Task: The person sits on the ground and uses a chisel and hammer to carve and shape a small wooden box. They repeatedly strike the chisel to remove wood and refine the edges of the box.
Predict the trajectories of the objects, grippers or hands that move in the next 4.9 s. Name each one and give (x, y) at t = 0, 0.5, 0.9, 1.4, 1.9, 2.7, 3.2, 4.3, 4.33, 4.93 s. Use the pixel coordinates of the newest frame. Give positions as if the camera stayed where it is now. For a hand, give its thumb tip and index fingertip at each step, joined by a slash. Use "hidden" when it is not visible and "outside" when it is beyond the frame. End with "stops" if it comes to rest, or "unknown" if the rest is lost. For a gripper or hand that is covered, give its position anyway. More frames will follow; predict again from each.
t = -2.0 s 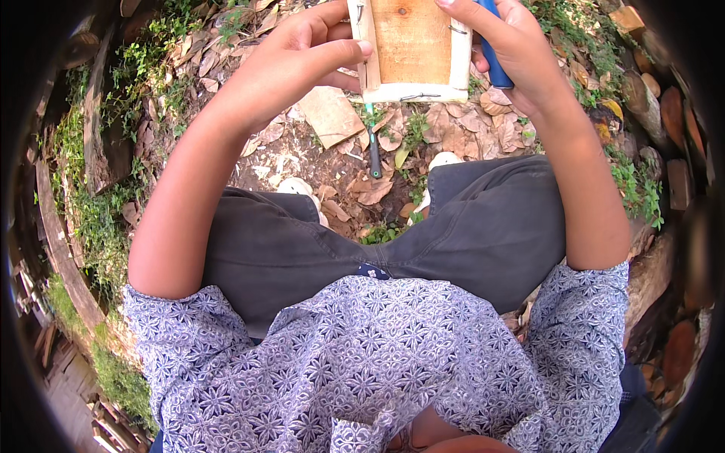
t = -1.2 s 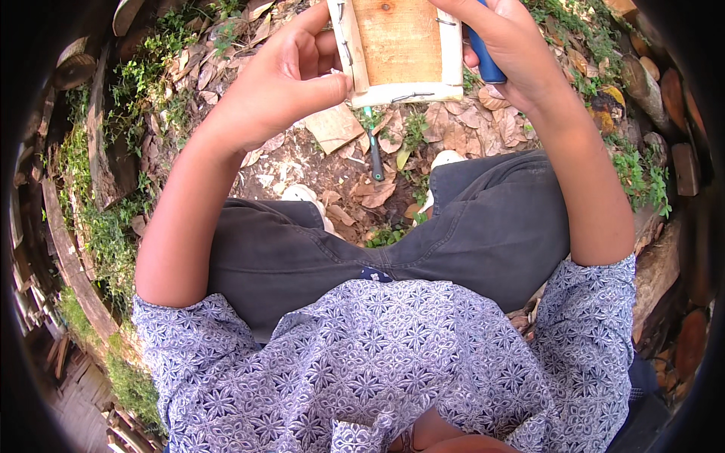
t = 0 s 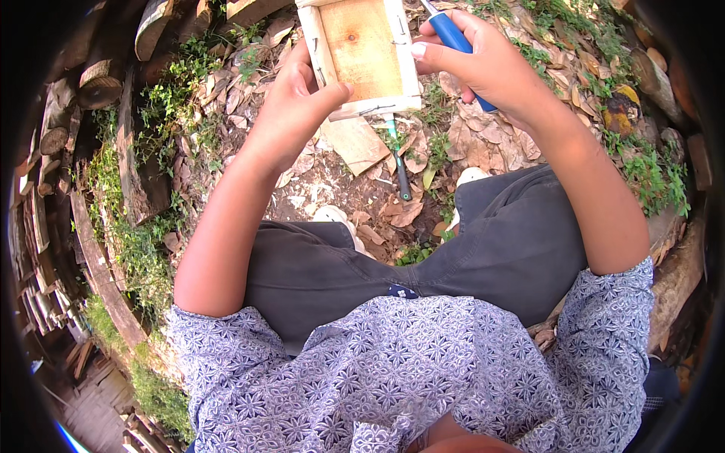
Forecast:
small wooden box: (360, 51) (281, 22) (279, 25) (288, 33) (296, 28) (295, 28) (295, 25) (318, 16) (318, 16) (319, 86)
blue-handled chisel: (446, 29) (408, 51) (392, 70) (391, 86) (392, 57) (379, 98) (385, 92) (390, 60) (391, 63) (426, 14)
left hand: (350, 76)/(341, 38) (255, 24)/(280, 15) (249, 24)/(279, 16) (254, 33)/(280, 28) (267, 26)/(289, 19) (266, 30)/(283, 22) (264, 28)/(284, 20) (278, 24)/(290, 13) (277, 24)/(288, 14) (301, 84)/(291, 82)
right hand: (414, 46)/(423, 32) (443, 84)/(395, 44) (434, 95)/(382, 54) (435, 109)/(379, 77) (431, 87)/(386, 50) (422, 120)/(374, 88) (430, 118)/(380, 86) (434, 93)/(388, 54) (434, 98)/(389, 61) (459, 40)/(425, 4)

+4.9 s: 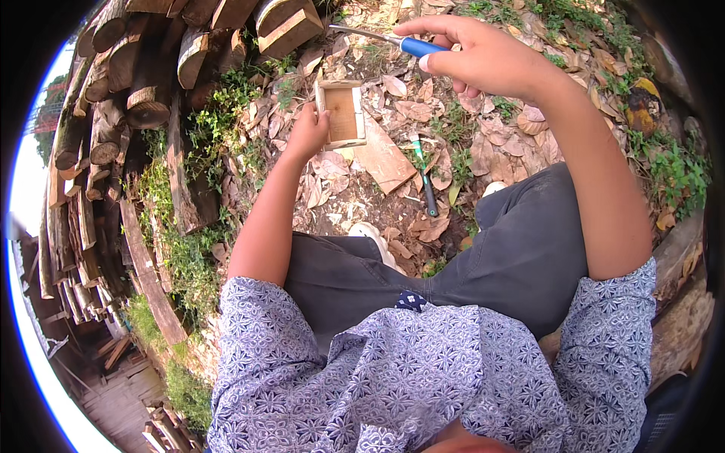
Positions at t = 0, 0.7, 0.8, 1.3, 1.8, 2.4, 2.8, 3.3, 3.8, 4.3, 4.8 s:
small wooden box: (342, 113) (392, 161) (389, 163) (386, 163) (386, 162) (391, 155) (386, 162) stops
blue-handled chisel: (404, 44) (458, 65) (450, 66) (414, 74) (409, 87) (428, 127) (420, 116) (427, 105) (349, 51) (421, 155) (424, 166)
left hand: (331, 111)/(323, 108) (379, 170)/(374, 152) (374, 176)/(370, 154) (375, 178)/(373, 173) (377, 172)/(376, 172) (406, 179)/(377, 142) (386, 123)/(368, 113) (409, 66)/(444, 91) (365, 54)/(377, 13) (538, 111)/(523, 50) (537, 106)/(532, 72)
right hand: (434, 63)/(405, 34) (465, 65)/(440, 51) (456, 66)/(435, 54) (421, 76)/(404, 64) (416, 91)/(401, 81) (439, 126)/(433, 112) (419, 107)/(432, 113) (415, 83)/(425, 100) outside/(385, 39) (587, 63)/outside (488, 86)/(405, 15)

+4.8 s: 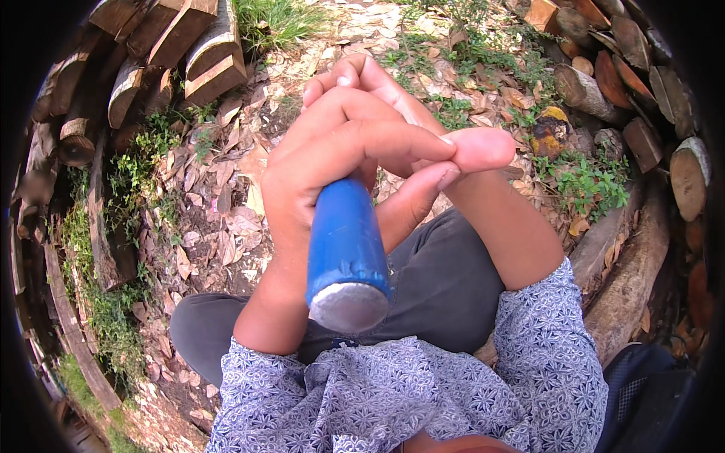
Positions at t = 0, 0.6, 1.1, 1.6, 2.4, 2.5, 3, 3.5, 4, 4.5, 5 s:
blue-handled chisel: (343, 232) (339, 228) (340, 227) (344, 226) (284, 182) (281, 192) (284, 193) (292, 185) (286, 191) (284, 194) (282, 195)
hammer with green and black handle: (331, 226) (331, 226) (331, 226) (331, 226) (331, 226) (331, 226) (331, 226) (331, 226) (335, 225) (334, 217) (337, 198)
left hand: (438, 170)/(436, 145) (412, 171)/(413, 159) (411, 172)/(401, 164) (417, 171)/(405, 163) (294, 164)/(294, 169) (292, 168)/(293, 173) (294, 168)/(294, 174) (297, 164)/(296, 172) (288, 169)/(288, 173) stops
right hand: (398, 165)/(329, 86) (382, 162)/(318, 95) (360, 140)/(310, 105) (404, 74)/(309, 110) (334, 85)/(340, 107) (326, 94)/(338, 114) (332, 169)/(347, 173) (327, 220)/(338, 221) (340, 252)/(350, 240) (331, 235)/(338, 239) (327, 205)/(331, 212)

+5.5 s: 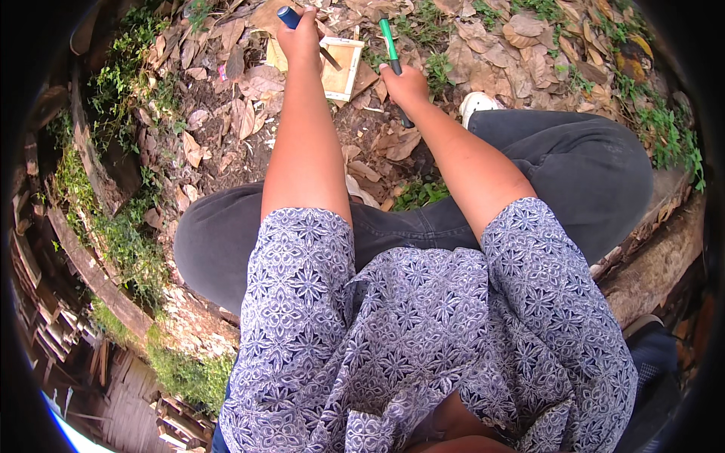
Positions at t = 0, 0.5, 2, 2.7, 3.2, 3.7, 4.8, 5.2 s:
blue-handled chisel: (308, 36) (312, 40) (301, 34) (307, 79) (320, 63) (340, 74) (360, 5) (355, 18)
hammer with green and black handle: (394, 63) (396, 69) (388, 78) (384, 70) (391, 71) (396, 75) (433, 42) outside
left hand: (313, 10)/(312, 14) (327, 14)/(321, 29) (315, 30)/(302, 45) (321, 82)/(322, 89) (334, 61)/(320, 58) (348, 83)/(333, 71) outside (386, 6)/(362, 3)
right hand: (382, 66)/(388, 82) (384, 71)/(390, 89) (376, 80)/(382, 99) (370, 74)/(374, 89) (375, 75)/(379, 94) (371, 78)/(375, 98) (409, 36)/(408, 51) outside

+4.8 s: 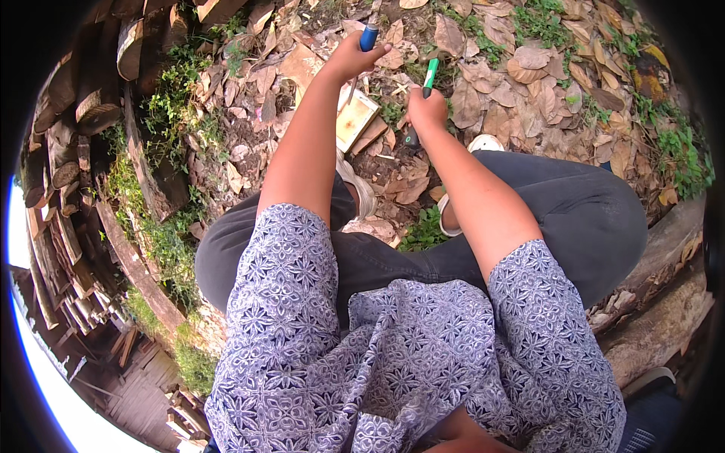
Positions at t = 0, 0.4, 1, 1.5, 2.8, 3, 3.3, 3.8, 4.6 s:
blue-handled chisel: (361, 59) (362, 69) (375, 62) (383, 62) (380, 66) (374, 67) (375, 63) (375, 64) (382, 64)
hammer with green and black handle: (427, 91) (454, 5) (465, 40) (486, 53) (492, 71) (471, 60) (495, 61) (473, 61) (494, 69)
left hand: (390, 48)/(371, 50) (386, 56)/(369, 54) (397, 52)/(387, 51) (404, 58)/(393, 51) (401, 64)/(390, 56) (394, 61)/(384, 56) (391, 52)/(382, 40) (390, 53)/(380, 38) (397, 57)/(388, 42)
right hand: (412, 84)/(414, 97) outside/(428, 3) (452, 41)/(454, 42) (458, 32)/(454, 33) (459, 41)/(457, 46) (454, 48)/(451, 50) (462, 31)/(458, 33) (448, 38)/(448, 44) (461, 33)/(455, 35)

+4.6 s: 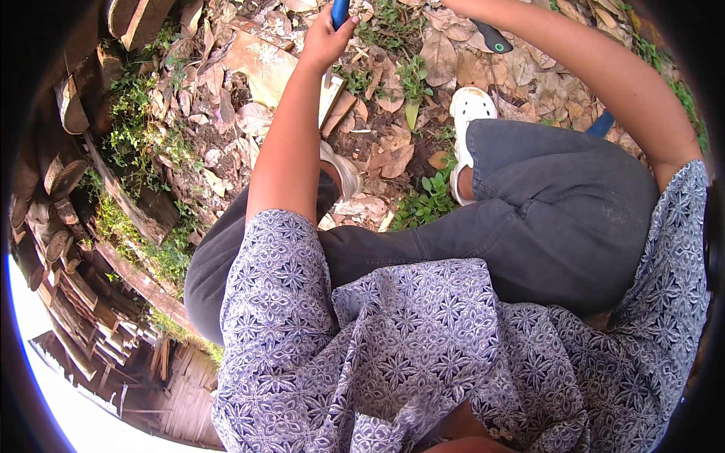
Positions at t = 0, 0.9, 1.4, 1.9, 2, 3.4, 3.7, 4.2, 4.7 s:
blue-handled chisel: (336, 32) (331, 37) (337, 32) (333, 39) (328, 41) (327, 41) (323, 42) (332, 37) (336, 39)
hammer with green and black handle: (470, 18) (465, 16) (489, 21) (447, 20) (454, 18) (435, 14) (466, 17) (466, 22) (427, 8)
left hand: (351, 21)/(338, 6) (345, 23)/(330, 17) (351, 25)/(337, 13) (357, 28)/(344, 26) (352, 31)/(340, 31) (349, 29)/(336, 24) (345, 31)/(334, 31) (348, 23)/(335, 16) (360, 31)/(344, 25)
right hand: outside outside outside (420, 1)/(418, 4) (422, 9)/(424, 14) (409, 13)/(409, 14) outside outside (412, 1)/outside

